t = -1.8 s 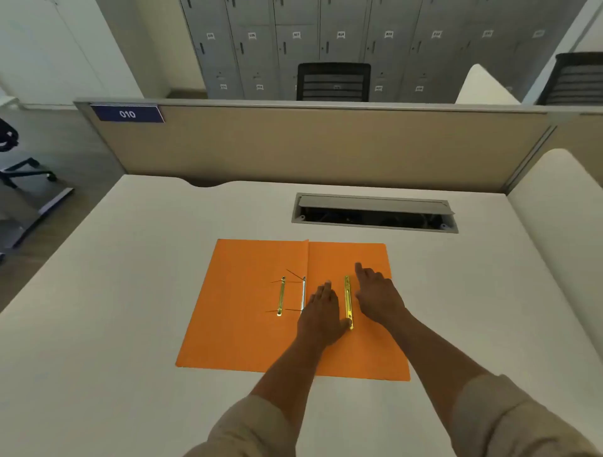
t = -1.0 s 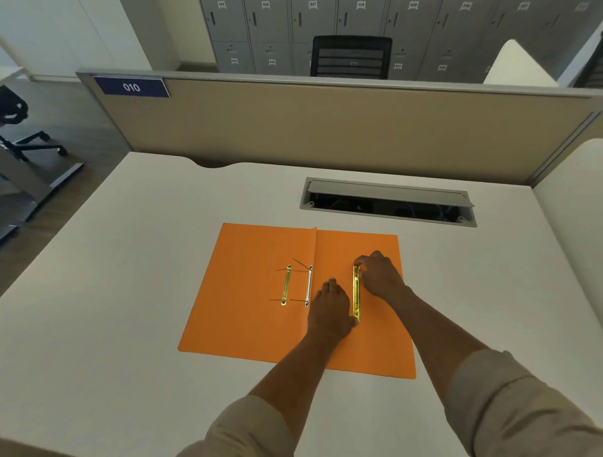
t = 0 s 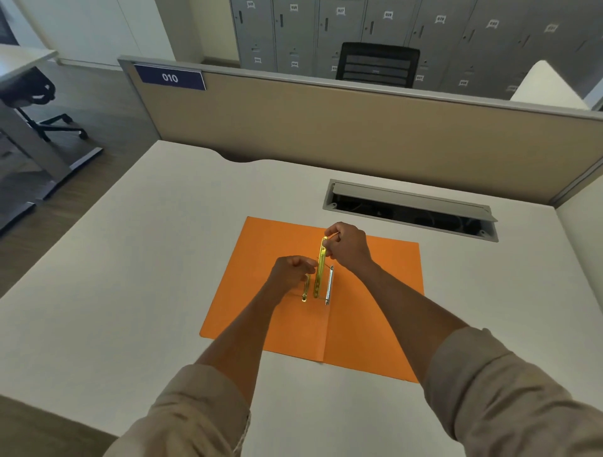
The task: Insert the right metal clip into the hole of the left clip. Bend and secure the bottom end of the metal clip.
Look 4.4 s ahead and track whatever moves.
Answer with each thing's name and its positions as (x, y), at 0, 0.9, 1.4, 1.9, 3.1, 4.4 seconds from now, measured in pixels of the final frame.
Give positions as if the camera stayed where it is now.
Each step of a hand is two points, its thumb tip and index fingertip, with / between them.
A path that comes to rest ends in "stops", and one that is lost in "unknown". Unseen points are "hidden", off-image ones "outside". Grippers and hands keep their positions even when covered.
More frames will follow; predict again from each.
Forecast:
gold metal fastener bar: (320, 268) (307, 271) (311, 273) (312, 273) (320, 278) (337, 289)
left hand: (308, 266)/(315, 268) (305, 269)/(308, 273) (307, 271)/(310, 275) (308, 270)/(310, 274) (317, 273)/(316, 279) (343, 288)/(329, 284)
right hand: (325, 241)/(327, 237) (322, 261)/(319, 257) (320, 263)/(318, 262) (317, 303)/(313, 296) (325, 296)/(325, 285) (343, 266)/(338, 266)

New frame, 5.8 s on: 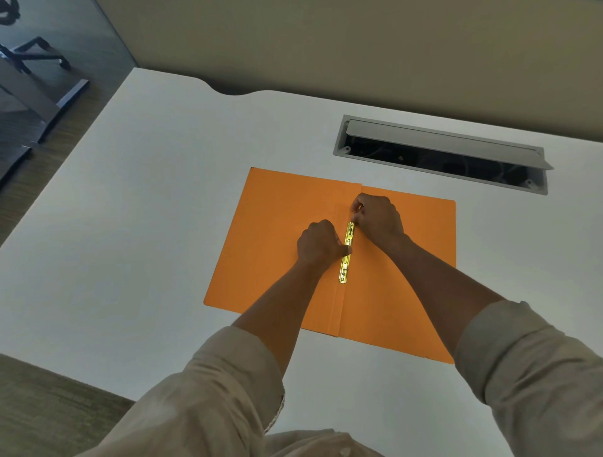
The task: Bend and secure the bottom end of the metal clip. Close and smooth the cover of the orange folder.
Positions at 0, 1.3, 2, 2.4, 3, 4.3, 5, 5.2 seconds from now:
left hand: (352, 252)/(335, 244) (351, 252)/(334, 243) (351, 252)/(334, 244) (351, 252)/(334, 244) (351, 252)/(334, 246) (250, 223)/(233, 226) (236, 221)/(221, 218) (236, 223)/(220, 217)
right hand: (354, 218)/(353, 214) (348, 283)/(340, 279) (351, 291)/(345, 286) (345, 300)/(345, 288) (379, 264)/(406, 238) stops

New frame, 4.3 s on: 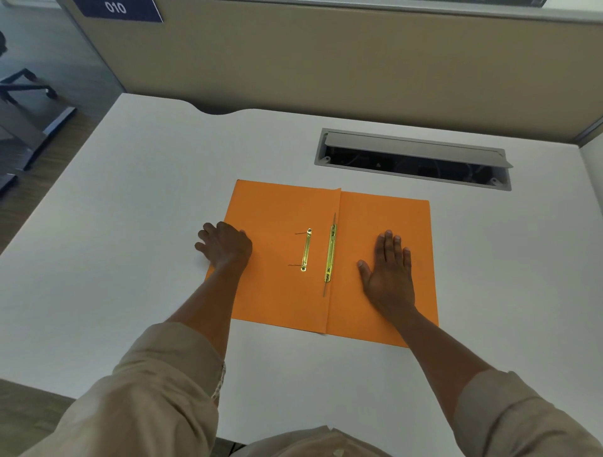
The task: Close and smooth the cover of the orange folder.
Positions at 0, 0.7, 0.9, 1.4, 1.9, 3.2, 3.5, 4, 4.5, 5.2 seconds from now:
orange paper folder: (327, 259) (327, 258) (327, 258) (331, 259) (361, 268) (399, 271) (398, 272) (398, 272) (393, 273) (373, 266)
left hand: (238, 231)/(222, 236) (225, 230)/(210, 228) (224, 232)/(209, 227) (219, 211)/(217, 197) (310, 171)/(314, 165) (458, 281)/(452, 261) (457, 280)/(456, 259) (376, 260)/(371, 237) (340, 259)/(332, 254) (321, 257)/(315, 238)
right hand: (362, 263)/(385, 238) (363, 263)/(385, 238) (363, 262)/(385, 238) (364, 262)/(385, 238) (363, 263)/(385, 238) (468, 278)/(482, 257) (467, 278)/(480, 256) (446, 273)/(464, 253) (417, 280)/(436, 257) (406, 271)/(439, 252)

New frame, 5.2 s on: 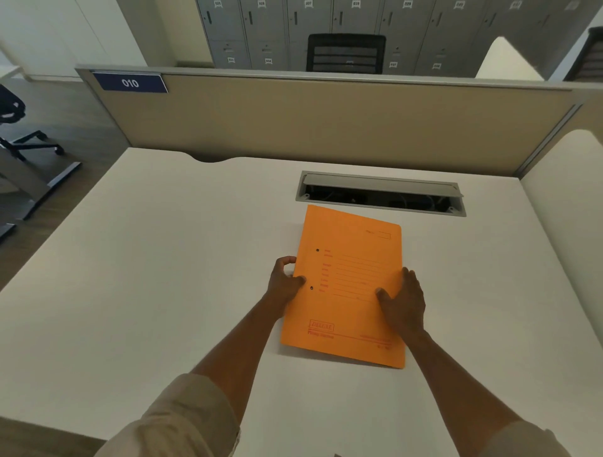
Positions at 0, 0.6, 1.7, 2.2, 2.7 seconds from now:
orange paper folder: (348, 285) (261, 254) (252, 203) stops
left hand: (300, 278)/(294, 262) (214, 247)/(210, 236) (219, 204)/(216, 191) (249, 207)/(243, 190) (245, 211)/(241, 193)
right hand: (378, 288)/(406, 270) (292, 248)/(310, 232) (276, 202)/(294, 190) (262, 210)/(278, 193) (263, 215)/(278, 195)

